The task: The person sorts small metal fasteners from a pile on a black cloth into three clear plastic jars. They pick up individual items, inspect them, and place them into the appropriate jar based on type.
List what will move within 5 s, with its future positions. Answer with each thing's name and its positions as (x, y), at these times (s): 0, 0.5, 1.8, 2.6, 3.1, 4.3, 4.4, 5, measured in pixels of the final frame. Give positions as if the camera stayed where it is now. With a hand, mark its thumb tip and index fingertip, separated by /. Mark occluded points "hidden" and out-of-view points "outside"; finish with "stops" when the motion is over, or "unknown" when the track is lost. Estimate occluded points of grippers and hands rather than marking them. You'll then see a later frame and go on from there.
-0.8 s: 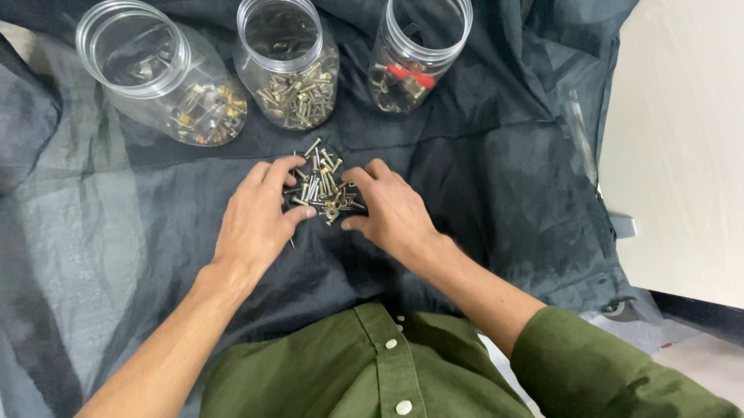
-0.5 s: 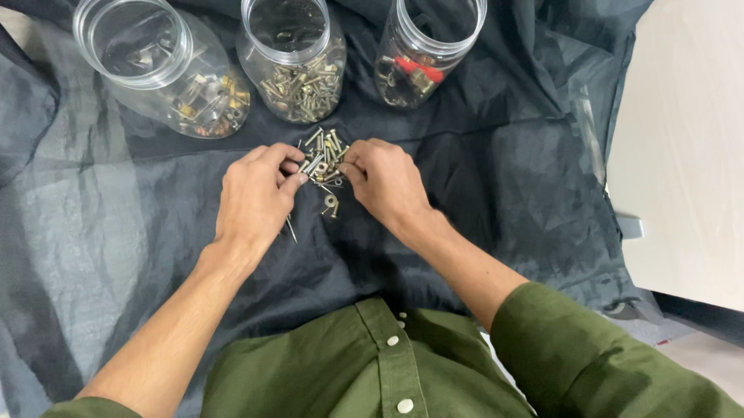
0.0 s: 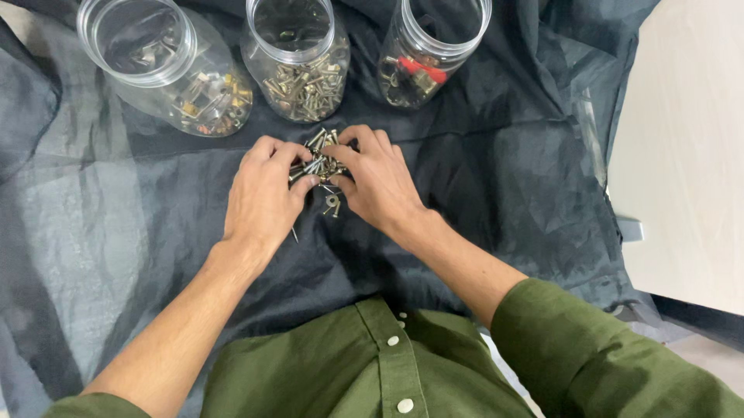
clear plastic jar of screws: (296, 63) (296, 63) (296, 63) (285, 49) (286, 64) (240, 45) stops
pile of metal screws and fasteners: (322, 164) (326, 169) (334, 181) (334, 181) (334, 181) (316, 160) stops
small handful of silver screws: hidden (317, 172) (324, 160) (350, 45) hidden hidden hidden hidden
left hand: (311, 180)/(305, 161) (309, 176)/(306, 172) (341, 153)/(333, 140) (300, 116)/(279, 41) (314, 144)/(289, 65) (329, 233)/(286, 151) (330, 240)/(286, 155) (306, 184)/(293, 152)
right hand: (339, 183)/(324, 151) (338, 185)/(325, 162) (370, 117)/(319, 124) (363, 32)/outside (324, 35)/outside (345, 238)/(346, 147) (344, 231)/(349, 145) (354, 174)/(347, 151)

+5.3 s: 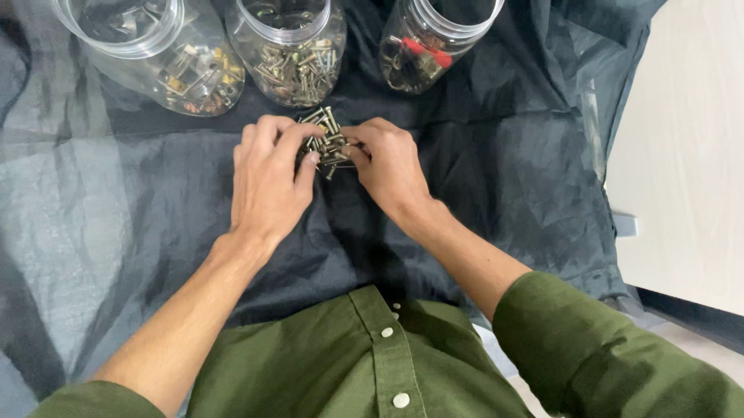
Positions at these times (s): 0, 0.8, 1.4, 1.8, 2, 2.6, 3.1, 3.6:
small metal fastener: hidden hidden (325, 123) (324, 103) (323, 111) (307, 104) (295, 124) hidden
left hand: (316, 156)/(316, 133) (332, 151)/(336, 146) (317, 124)/(319, 108) (316, 108)/(318, 88) (315, 117)/(313, 95) (290, 102)/(304, 93) (282, 119)/(289, 107) outside
right hand: (347, 149)/(341, 126) (367, 149)/(356, 137) (334, 126)/(334, 114) (329, 109)/(325, 90) (330, 117)/(322, 102) (313, 116)/(309, 99) (291, 141)/(297, 110) (326, 211)/(309, 149)

